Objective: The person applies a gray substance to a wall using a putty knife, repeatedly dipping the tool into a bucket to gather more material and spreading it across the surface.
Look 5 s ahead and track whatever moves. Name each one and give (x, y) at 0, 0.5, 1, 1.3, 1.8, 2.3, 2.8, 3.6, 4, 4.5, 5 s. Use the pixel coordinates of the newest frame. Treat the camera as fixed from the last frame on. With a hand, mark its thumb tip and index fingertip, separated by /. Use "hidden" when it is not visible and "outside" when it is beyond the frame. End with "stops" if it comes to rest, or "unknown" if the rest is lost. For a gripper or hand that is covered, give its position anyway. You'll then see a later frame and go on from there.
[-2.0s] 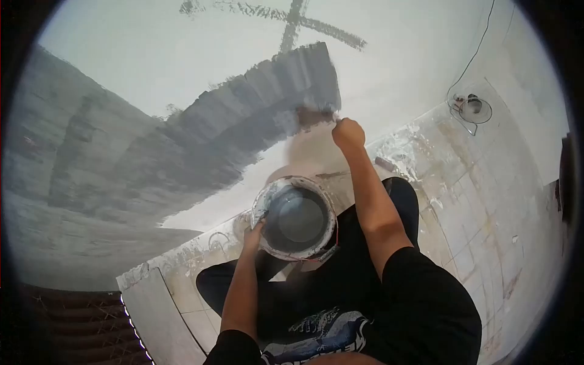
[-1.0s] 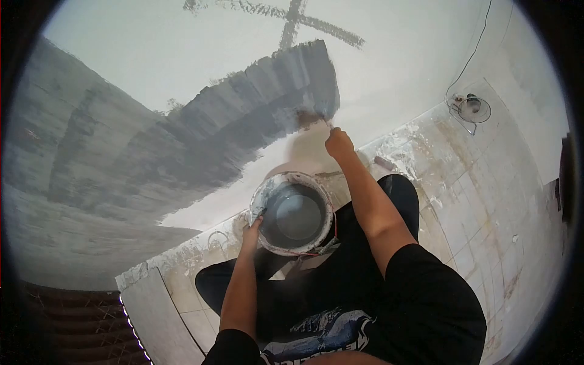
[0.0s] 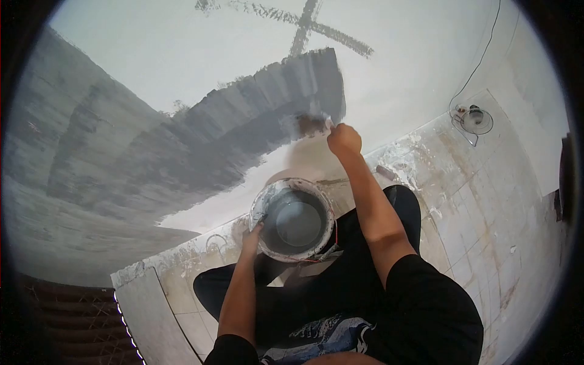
paint brush: (329, 125) (327, 59) (323, 140) (326, 152) (307, 110) (312, 151) (302, 139) (300, 148) (303, 155) (295, 186) (295, 212)
left hand: (261, 224)/(260, 223) (259, 224)/(260, 222) (260, 225)/(261, 224) (259, 225)/(260, 224) (259, 225)/(261, 224) (258, 228)/(260, 228) (260, 228)/(260, 227) (258, 228)/(260, 227) (258, 231)/(259, 229) (271, 232)/(263, 238) (273, 231)/(268, 228)
right hand: (333, 132)/(337, 135) (330, 87)/(328, 90) (326, 155)/(329, 152) (327, 162)/(330, 163) (312, 124)/(316, 124) (317, 163)/(319, 159) (309, 152)/(313, 151) (302, 163)/(306, 159) (311, 170)/(314, 168) (310, 199)/(316, 195) (305, 223)/(306, 218)

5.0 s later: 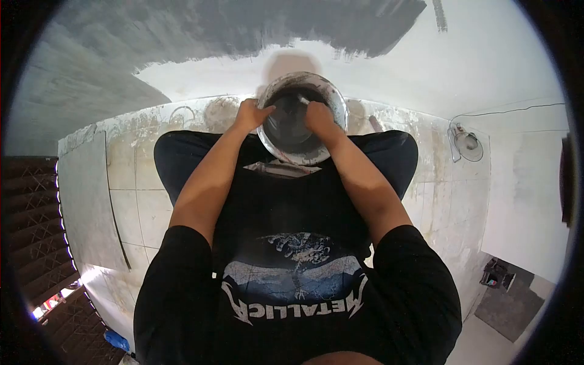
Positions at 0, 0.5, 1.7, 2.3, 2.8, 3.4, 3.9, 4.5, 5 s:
paint brush: (304, 101) (292, 108) (291, 104) (296, 90) (286, 71) (275, 89) (277, 92) (272, 91) (271, 100)
left hand: (275, 109)/(267, 105) (277, 113)/(268, 106) (265, 95)/(259, 104) (244, 87)/(243, 98) (281, 86)/(284, 86) (272, 97)/(272, 98) (270, 97)/(268, 95) (263, 92)/(266, 91) (260, 97)/(266, 99)
right hand: (309, 116)/(311, 113) (296, 125)/(297, 120) (308, 101)/(309, 105) (309, 92)/(308, 98) (291, 85)/(290, 92) (281, 92)/(284, 91) (283, 96)/(288, 95) (284, 94)/(288, 88) (284, 99)/(289, 94)

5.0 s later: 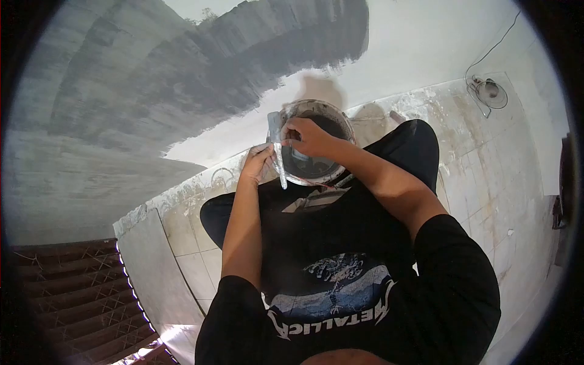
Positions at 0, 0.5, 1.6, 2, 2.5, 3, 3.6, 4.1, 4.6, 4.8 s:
paint brush: (277, 146) (281, 141) (281, 137) (281, 134) (275, 128) (246, 67) (189, 24) (182, 38) (207, 38) (217, 48)
left hand: (270, 146)/(276, 145) (273, 143)/(277, 143) (278, 140)/(281, 138) (280, 137)/(280, 137) (273, 133)/(277, 133) (250, 148)/(253, 145) (254, 141)/(262, 144) stops
right hand: (285, 143)/(287, 137) (287, 140)/(290, 129) (284, 140)/(288, 141) (284, 136)/(289, 135) (280, 145)/(283, 151) (256, 83)/(253, 89) (205, 44)/(201, 23) (192, 53)/(191, 42) (218, 62)/(216, 49) (228, 69)/(226, 58)

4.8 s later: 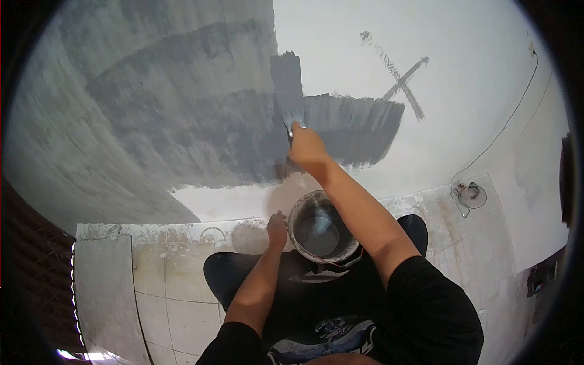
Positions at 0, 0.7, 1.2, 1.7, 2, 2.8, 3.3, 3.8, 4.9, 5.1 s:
paint brush: (295, 122) (297, 23) (291, 130) (299, 195) (314, 194) (278, 57) (287, 130) (290, 79) (285, 126) (293, 155)
left hand: (279, 212)/(285, 218) (279, 212)/(281, 215) (277, 213)/(279, 216) (299, 208)/(305, 210) (325, 207)/(327, 211) (284, 72)/(275, 82) (292, 145)/(288, 153) (293, 88)/(285, 99) (289, 136)/(283, 145) (296, 161)/(293, 171)
right hand: (297, 145)/(297, 134) (300, 47)/(302, 23) (294, 146)/(295, 146) (303, 210)/(310, 201) (330, 223)/(334, 201) (336, 216)/(344, 198) (335, 220)/(341, 206) (325, 227)/(324, 224) (325, 231)/(323, 228) (325, 232)/(323, 229)

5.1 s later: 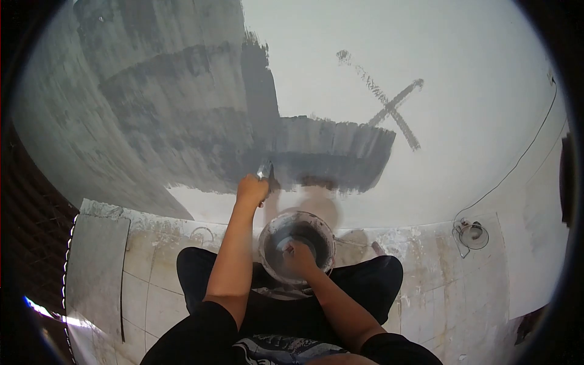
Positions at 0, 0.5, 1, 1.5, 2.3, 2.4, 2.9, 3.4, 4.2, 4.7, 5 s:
paint brush: (263, 173) (247, 70) (271, 128) (269, 121) (280, 122) (281, 144) (313, 111) (302, 153) (290, 128) (286, 215) (303, 191)
left hand: (264, 180)/(262, 188) (252, 89)/(252, 92) (275, 144)/(269, 148) (271, 134)/(268, 154) (280, 132)/(287, 144) (282, 152)/(288, 163) (322, 137)/(317, 142) (304, 158)/(310, 168) (289, 142)/(296, 156) (289, 229)/(284, 227) (276, 240)/(268, 214)
right hand: (287, 253)/(286, 249) (286, 252)/(286, 250) (286, 253)/(286, 252) (285, 255)/(287, 255) (286, 252)/(284, 252) (286, 253)/(285, 253) (285, 253)/(284, 253) (286, 254)/(285, 254) (285, 254)/(283, 254) (285, 237)/(284, 227) (286, 205)/(285, 203)

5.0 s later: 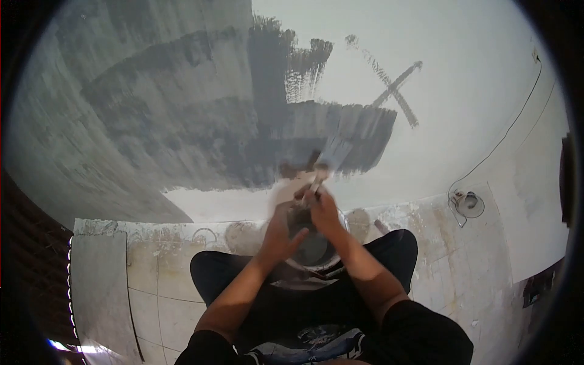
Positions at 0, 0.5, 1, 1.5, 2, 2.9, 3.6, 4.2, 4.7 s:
paint brush: (321, 175) (292, 112) (304, 151) (331, 98) (314, 139) (294, 109) (294, 107) (296, 73) (301, 160)
left hand: (303, 229)/(291, 203) (260, 221)/(252, 215) (265, 225)/(261, 220) (265, 224)/(263, 224) (265, 224)/(264, 225) (262, 223)/(262, 225) (260, 225)/(260, 226) stops
right hand: (306, 192)/(303, 190) (288, 137)/(287, 139) (307, 175)/(304, 169) (315, 121)/(317, 117) (312, 154)/(316, 156) (292, 138)/(302, 130) (296, 124)/(300, 128) (297, 101)/(304, 98) (302, 179)/(306, 179)

